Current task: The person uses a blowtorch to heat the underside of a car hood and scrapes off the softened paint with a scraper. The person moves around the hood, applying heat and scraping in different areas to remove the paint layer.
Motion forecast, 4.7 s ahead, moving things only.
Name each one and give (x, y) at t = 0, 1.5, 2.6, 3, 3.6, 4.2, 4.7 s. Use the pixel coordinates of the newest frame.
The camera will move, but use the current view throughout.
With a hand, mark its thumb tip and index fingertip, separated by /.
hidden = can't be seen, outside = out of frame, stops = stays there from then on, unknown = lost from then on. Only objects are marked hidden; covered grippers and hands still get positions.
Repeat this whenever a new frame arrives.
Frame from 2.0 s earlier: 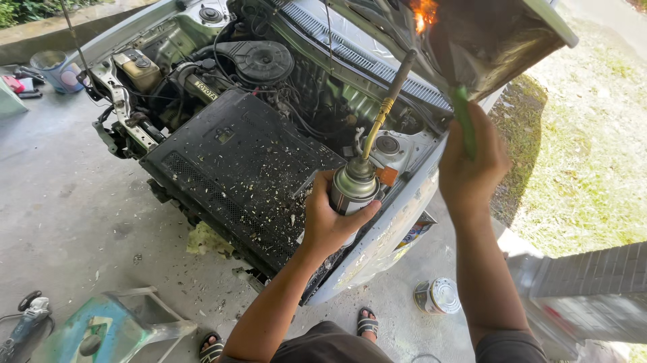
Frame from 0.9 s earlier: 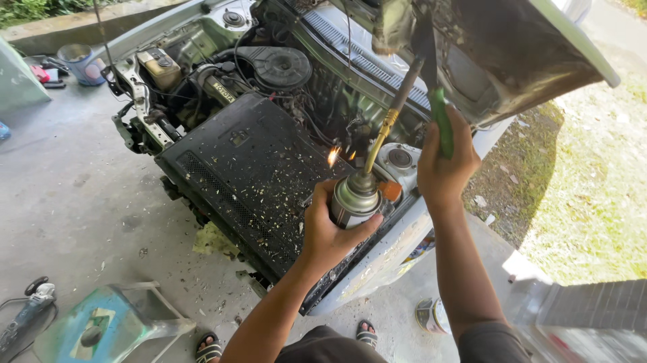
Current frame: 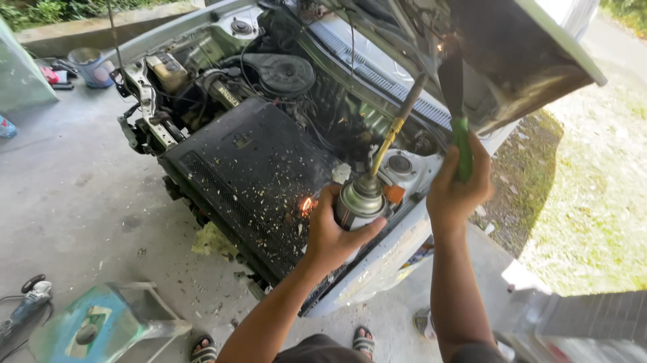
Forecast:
gas canister blowtorch: (365, 190) (344, 152) stops
green-handled scraper: (459, 123) (450, 91) (447, 94) (433, 90) (425, 83) (433, 86) (431, 72)
left hand: (384, 224)/(352, 196) (367, 186)/(336, 162) (363, 192)/(332, 162) (364, 186)/(335, 161) stops
right hand: (455, 145)/(467, 132) (450, 119)/(459, 105) (446, 120)/(458, 105) (432, 116)/(439, 102) (427, 108)/(437, 96) (432, 110)/(441, 97) (434, 95)/(444, 85)

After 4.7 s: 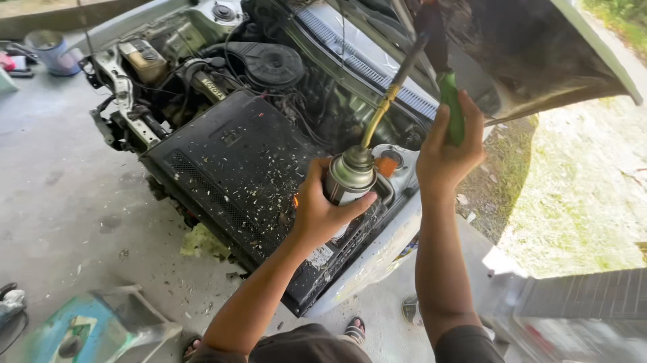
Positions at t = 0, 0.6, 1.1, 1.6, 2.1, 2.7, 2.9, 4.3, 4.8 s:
gas canister blowtorch: (356, 162) (359, 162) (364, 164) (354, 176) (360, 185) (359, 174) (362, 174) (366, 178) (360, 174)
green-handled scraper: (446, 80) (460, 95) (464, 98) (454, 157) (515, 63) (508, 56) (501, 55) (582, 46) (549, 58)
left hand: (376, 198)/(344, 170) (384, 200)/(350, 169) (385, 201)/(351, 168) (376, 214)/(342, 183) (370, 224)/(345, 189) (364, 215)/(351, 176) (358, 212)/(353, 177) (362, 213)/(359, 178) (362, 208)/(351, 178)
right hand: (448, 103)/(458, 93) (459, 124)/(475, 112) (463, 126)/(478, 115) (457, 175)/(473, 167) (505, 89)/(543, 67) (508, 69)/(536, 83) (496, 75)/(531, 90) (628, 72)/(581, 58) unknown

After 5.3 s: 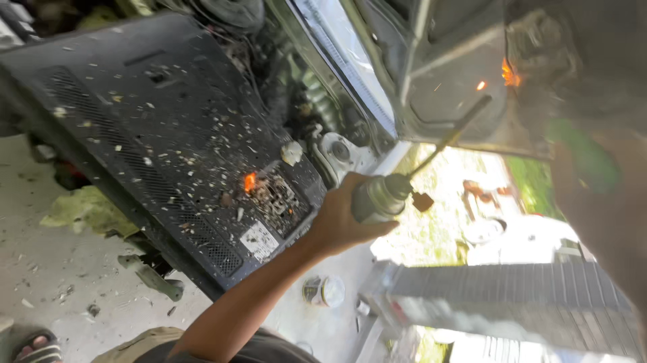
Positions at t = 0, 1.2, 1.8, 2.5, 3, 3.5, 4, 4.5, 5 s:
gas canister blowtorch: (393, 189) (391, 175) (387, 174) (348, 152) (347, 136) (317, 95) (313, 81) (327, 84) (313, 45)
green-handled scraper: (559, 130) (536, 80) (533, 74) (467, 197) (552, 102) (570, 58) (534, 55) (525, 101) (508, 97)
left hand: (393, 228)/(378, 184) (392, 220)/(372, 179) (390, 218)/(366, 181) (352, 202)/(328, 158) (349, 175)/(331, 136) (302, 131)/(305, 92) (294, 114)/(300, 79) (310, 115)/(315, 84) (299, 80)/(299, 42)
right hand: (563, 147)/(584, 142) (533, 92)/(574, 102) (532, 92)/(571, 79) (471, 228)/(487, 227) (545, 145)/(598, 139) (545, 96)/(605, 77) (538, 84)/(557, 67) (525, 129)/(545, 117) (513, 139)/(479, 143)

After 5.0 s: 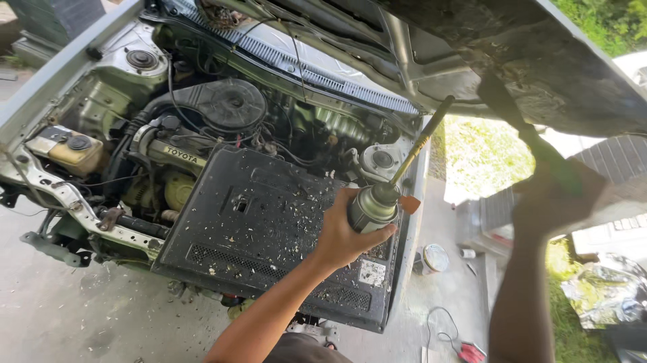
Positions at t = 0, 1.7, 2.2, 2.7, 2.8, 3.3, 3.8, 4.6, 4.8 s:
gas canister blowtorch: (381, 198) (321, 209) (346, 224) (354, 227) (353, 222) (348, 199) (344, 192) (360, 194) (359, 198)
green-handled scraper: (529, 136) (486, 210) (462, 249) (441, 283) (470, 269) (506, 105) (505, 98) (552, 127) (529, 123)
left hand: (392, 231)/(368, 196) (340, 250)/(314, 214) (365, 259)/(341, 225) (376, 259)/(349, 230) (374, 257)/(346, 229) (361, 235)/(337, 201) (358, 221)/(336, 189) (374, 229)/(350, 194) (374, 233)/(350, 199)
right hand: (550, 167)/(525, 182) (495, 220)/(504, 221) unknown

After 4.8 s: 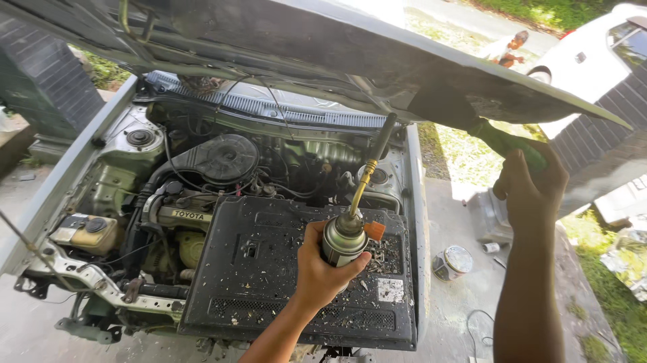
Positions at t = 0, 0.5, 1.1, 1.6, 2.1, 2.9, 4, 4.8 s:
gas canister blowtorch: (347, 229) (350, 241) (368, 232) (361, 245) (377, 250) (377, 231) (356, 226) (349, 230)
green-handled scraper: (481, 128) (473, 132) (477, 135) (449, 147) (466, 128) (500, 96) (483, 94) (505, 91)
left hand: (367, 258)/(340, 231) (375, 270)/(343, 243) (394, 262)/(360, 237) (390, 276)/(352, 253) (405, 279)/(366, 255) (399, 267)/(364, 240) (374, 265)/(343, 235) (372, 267)/(342, 239)
right hand: (516, 151)/(509, 143) (516, 144)/(531, 172) (519, 140)/(527, 172) (492, 154)/(492, 173) (508, 137)/(504, 134) (513, 123)/(538, 94) (492, 127)/(518, 97) (542, 119)/(563, 107)

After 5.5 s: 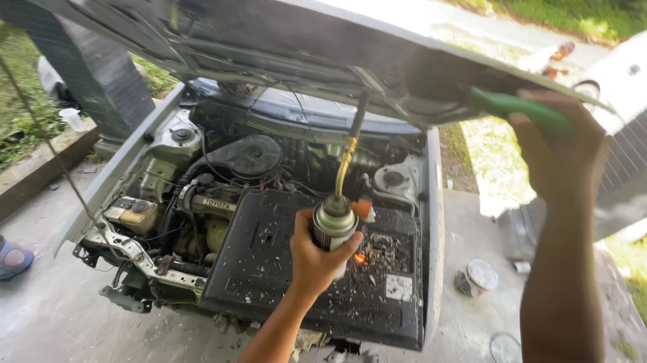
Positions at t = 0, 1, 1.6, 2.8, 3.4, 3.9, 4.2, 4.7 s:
gas canister blowtorch: (336, 211) (275, 181) (291, 183) (293, 182) (294, 188) (292, 183) stops
green-handled scraper: (478, 97) (372, 108) (367, 108) (368, 96) (355, 102) (355, 102) (352, 100) (347, 95)
left hand: (357, 238)/(326, 216) (289, 203)/(276, 186) (304, 200)/(290, 187) (309, 202)/(290, 186) (309, 206)/(290, 190) (304, 202)/(288, 186) stops
right hand: (521, 118)/(528, 102) (377, 129)/(393, 124) (372, 128)/(379, 127) (376, 127)/(385, 123) (360, 123)/(373, 120) (367, 122)/(377, 122) (368, 123)/(374, 122) (357, 116)/(372, 119)

